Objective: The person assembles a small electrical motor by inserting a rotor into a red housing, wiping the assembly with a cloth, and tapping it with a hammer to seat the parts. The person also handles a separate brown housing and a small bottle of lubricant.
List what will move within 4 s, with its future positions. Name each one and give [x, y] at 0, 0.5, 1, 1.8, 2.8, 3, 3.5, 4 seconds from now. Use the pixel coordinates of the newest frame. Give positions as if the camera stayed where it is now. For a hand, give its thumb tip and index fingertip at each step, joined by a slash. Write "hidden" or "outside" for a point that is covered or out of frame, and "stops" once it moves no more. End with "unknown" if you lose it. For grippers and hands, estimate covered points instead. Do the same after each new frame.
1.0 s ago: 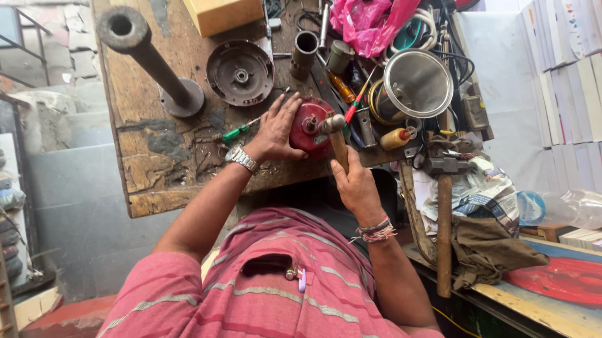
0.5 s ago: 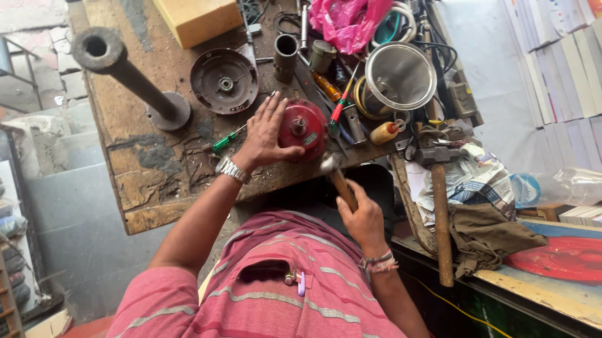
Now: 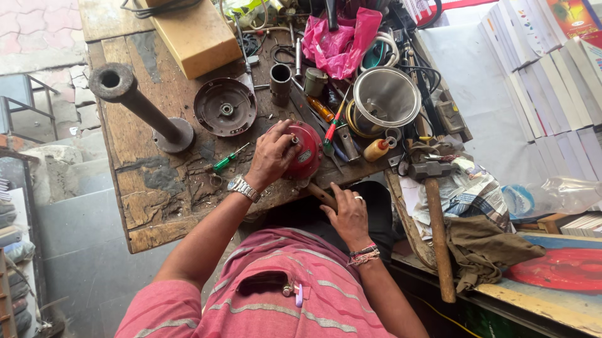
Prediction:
red motor housing with rotor: [300, 151] [296, 146] [311, 158] [307, 174] [292, 145] [296, 147] [297, 149] [296, 152]
small ball-peen hammer with wooden handle: [321, 193] [322, 178] hidden hidden [321, 191] [330, 195] [343, 154] [331, 122]
left hand: [300, 147]/[294, 138] [276, 122]/[286, 119] [289, 133]/[293, 126] [286, 148]/[293, 148] [292, 128]/[286, 130] [297, 135]/[293, 136] [299, 154]/[285, 128] [287, 197]/[267, 160]
right hand: [323, 207]/[334, 182] [314, 188]/[333, 157] [310, 184]/[335, 143] [314, 196]/[326, 159] [329, 206]/[334, 191] [342, 211]/[346, 196] [349, 174]/[354, 155] [344, 145]/[340, 125]

